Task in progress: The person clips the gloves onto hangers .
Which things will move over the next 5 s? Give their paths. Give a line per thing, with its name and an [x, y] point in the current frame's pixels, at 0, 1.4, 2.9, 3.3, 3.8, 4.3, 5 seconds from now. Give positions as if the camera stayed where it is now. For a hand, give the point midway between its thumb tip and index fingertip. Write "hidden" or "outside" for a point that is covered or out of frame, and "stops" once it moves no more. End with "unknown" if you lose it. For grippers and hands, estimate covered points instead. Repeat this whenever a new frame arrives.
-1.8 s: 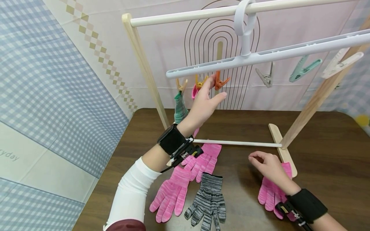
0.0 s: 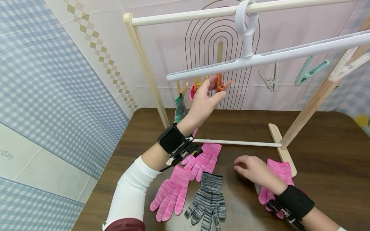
grey striped knit glove: [209, 200] [209, 200] [215, 196] [216, 189] [221, 170] [223, 163] [225, 152]
right hand: [236, 166] [219, 177] [225, 174] [225, 164] [228, 150] [231, 144] [234, 136]

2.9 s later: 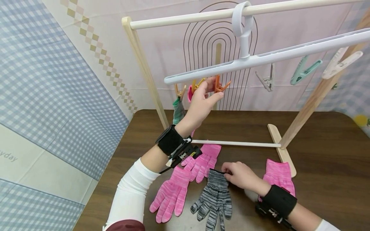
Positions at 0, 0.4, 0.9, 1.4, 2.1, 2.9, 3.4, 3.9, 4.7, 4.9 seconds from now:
grey striped knit glove: [215, 196] [216, 189] [221, 171] [223, 163] [225, 152] [225, 145] [226, 140] [225, 133] [222, 126] [221, 125]
right hand: [225, 174] [225, 164] [228, 150] [230, 145] [233, 136] [234, 128] [235, 122] [236, 114] [234, 108] [233, 106]

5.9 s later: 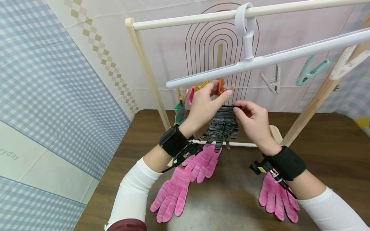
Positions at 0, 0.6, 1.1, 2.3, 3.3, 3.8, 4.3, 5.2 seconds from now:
grey striped knit glove: [223, 126] [222, 126] [221, 127] [220, 124] [220, 123] [219, 119] [219, 118] [219, 104]
left hand: [229, 88] [231, 93] [229, 98] [225, 96] [229, 97] [228, 96] [225, 94] [220, 94]

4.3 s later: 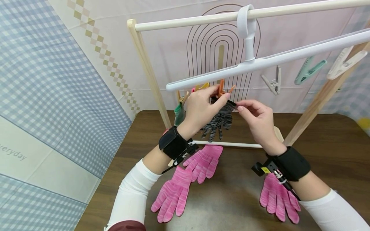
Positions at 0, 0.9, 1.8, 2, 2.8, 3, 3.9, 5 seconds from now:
grey striped knit glove: [221, 117] [221, 104] stops
left hand: [227, 94] [222, 94] [219, 100] [218, 102] [214, 108] [213, 109] [208, 111] [204, 112]
right hand: [238, 106] [240, 109] [241, 113] [241, 114] [243, 116] [244, 116] [255, 104] [274, 91]

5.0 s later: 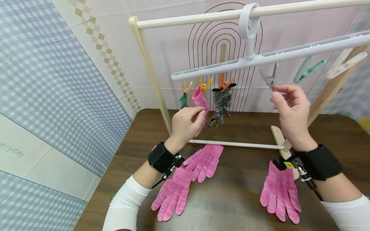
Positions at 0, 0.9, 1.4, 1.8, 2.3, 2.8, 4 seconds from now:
left hand: [205, 111] [203, 114] [202, 117] [202, 118] [202, 119] stops
right hand: [276, 91] [283, 83] [284, 79] [283, 77] [281, 75] [275, 75] [276, 70]

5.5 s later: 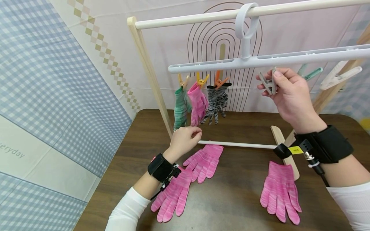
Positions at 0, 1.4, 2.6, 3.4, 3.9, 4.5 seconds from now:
left hand: [202, 132] [208, 143] [204, 147] [203, 151] [202, 154] [205, 158]

